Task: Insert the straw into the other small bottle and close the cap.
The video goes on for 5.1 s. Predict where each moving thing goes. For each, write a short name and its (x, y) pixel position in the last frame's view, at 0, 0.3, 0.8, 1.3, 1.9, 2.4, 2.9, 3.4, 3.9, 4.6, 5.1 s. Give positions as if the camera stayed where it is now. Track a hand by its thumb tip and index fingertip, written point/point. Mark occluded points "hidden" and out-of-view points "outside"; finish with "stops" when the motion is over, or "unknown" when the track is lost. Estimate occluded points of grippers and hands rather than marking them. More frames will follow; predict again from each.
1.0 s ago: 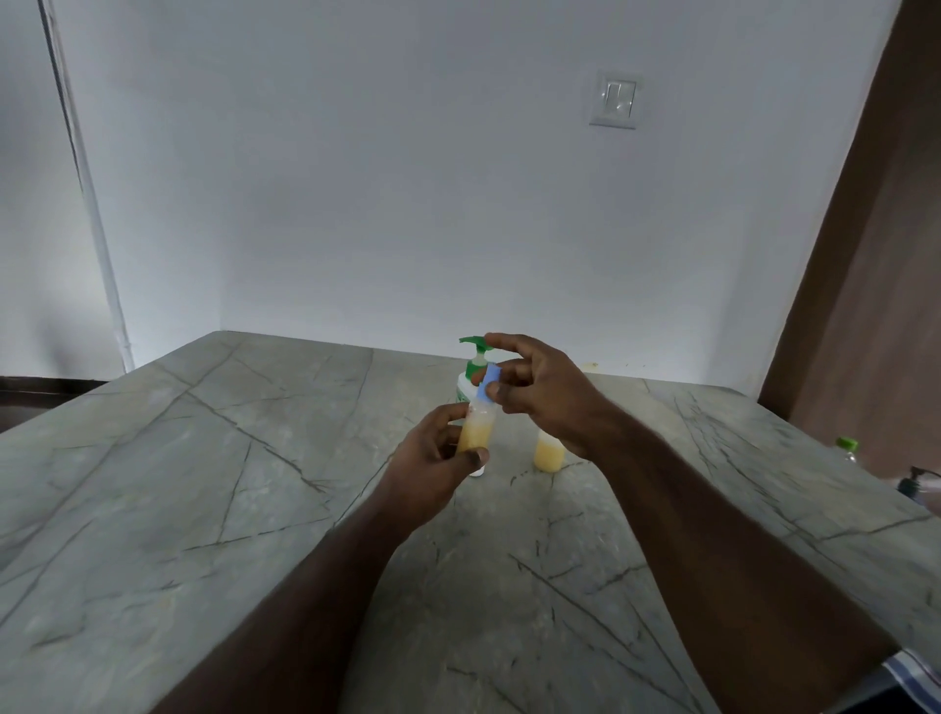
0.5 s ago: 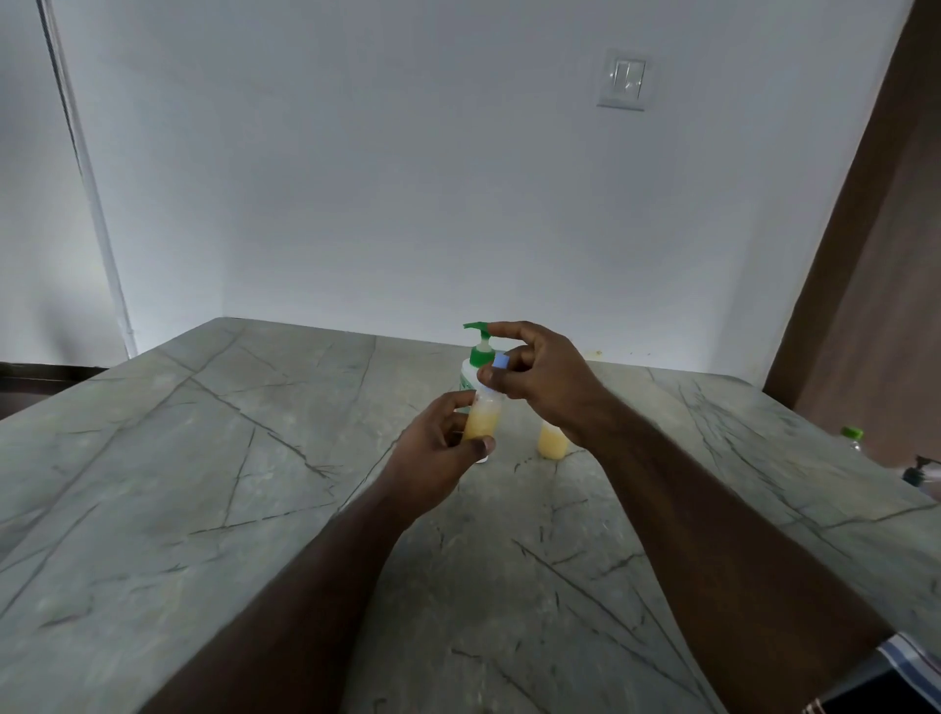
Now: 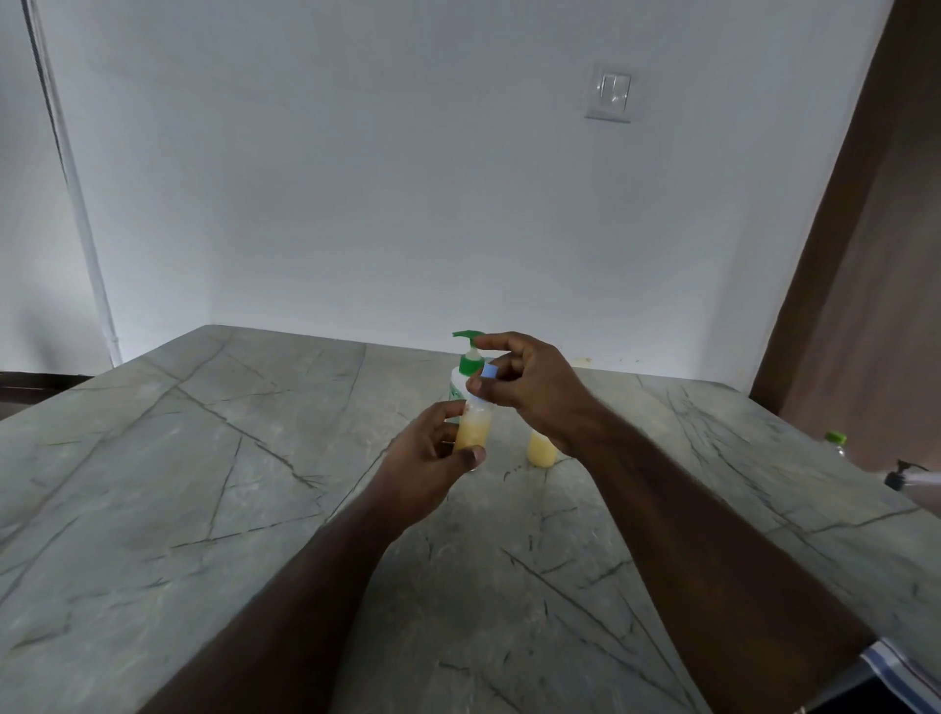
small bottle of yellow liquid with blue top: (473, 428) (472, 428) (480, 429) (473, 427) (460, 424) (489, 445) (484, 438) (473, 433) (528, 437) (536, 461) (527, 459)
blue spray cap with straw: (487, 375) (482, 382) (486, 379) (476, 378) (468, 370) (497, 372) (500, 372) (488, 377) (552, 388) (546, 418) (540, 419)
left hand: (484, 444)/(466, 400) (485, 441)/(468, 400) (486, 443)/(483, 411) (474, 438)/(479, 412) (467, 434)/(468, 407) (485, 444)/(509, 432) (481, 433)/(498, 423) (485, 428)/(482, 412) (505, 440)/(490, 421) (467, 433)/(461, 420) (465, 431)/(460, 418)
right hand: (471, 384)/(474, 343) (483, 387)/(472, 349) (482, 376)/(464, 361) (474, 364)/(459, 364) (455, 366)/(441, 369) (452, 360)/(451, 423) (467, 350)/(444, 398) (450, 370)/(457, 393) (517, 416)/(534, 384) (524, 449)/(534, 394) (520, 449)/(529, 396)

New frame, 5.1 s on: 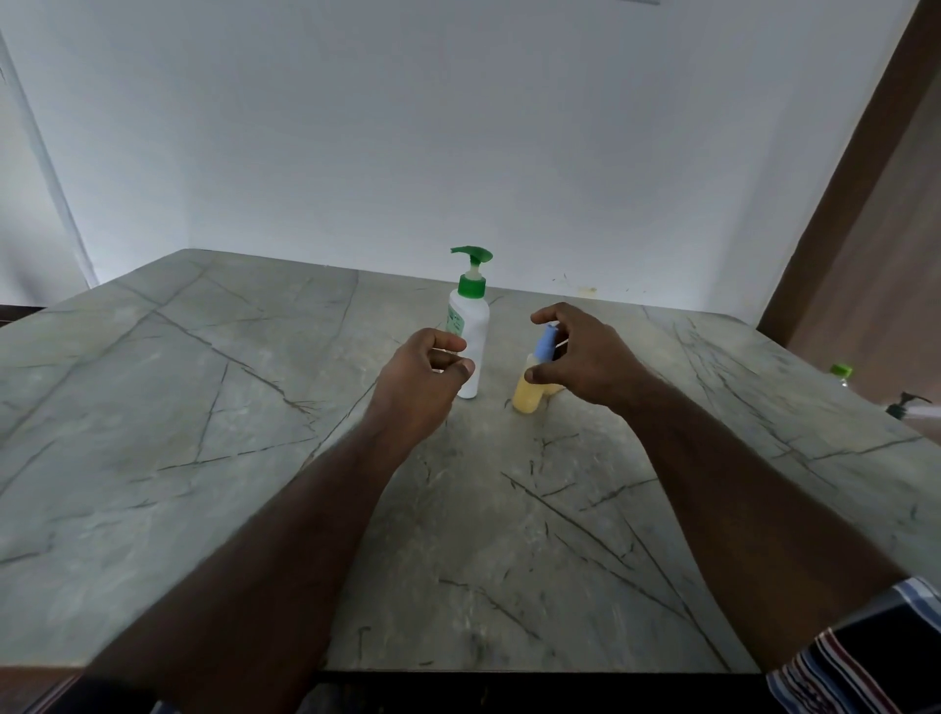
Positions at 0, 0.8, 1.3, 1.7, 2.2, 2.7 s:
small bottle of yellow liquid with white top: (554, 386) (554, 386) (554, 386) (554, 386) (585, 358) (575, 387)
left hand: (465, 355)/(459, 342) (463, 354)/(456, 342) (460, 358)/(452, 342) (489, 376)/(427, 314) (492, 386)/(438, 317) (482, 390)/(427, 321)
right hand: (522, 375)/(534, 320) (557, 342)/(579, 304) (568, 363)/(577, 326) (569, 376)/(582, 332) (565, 372)/(573, 337) (531, 374)/(554, 313)

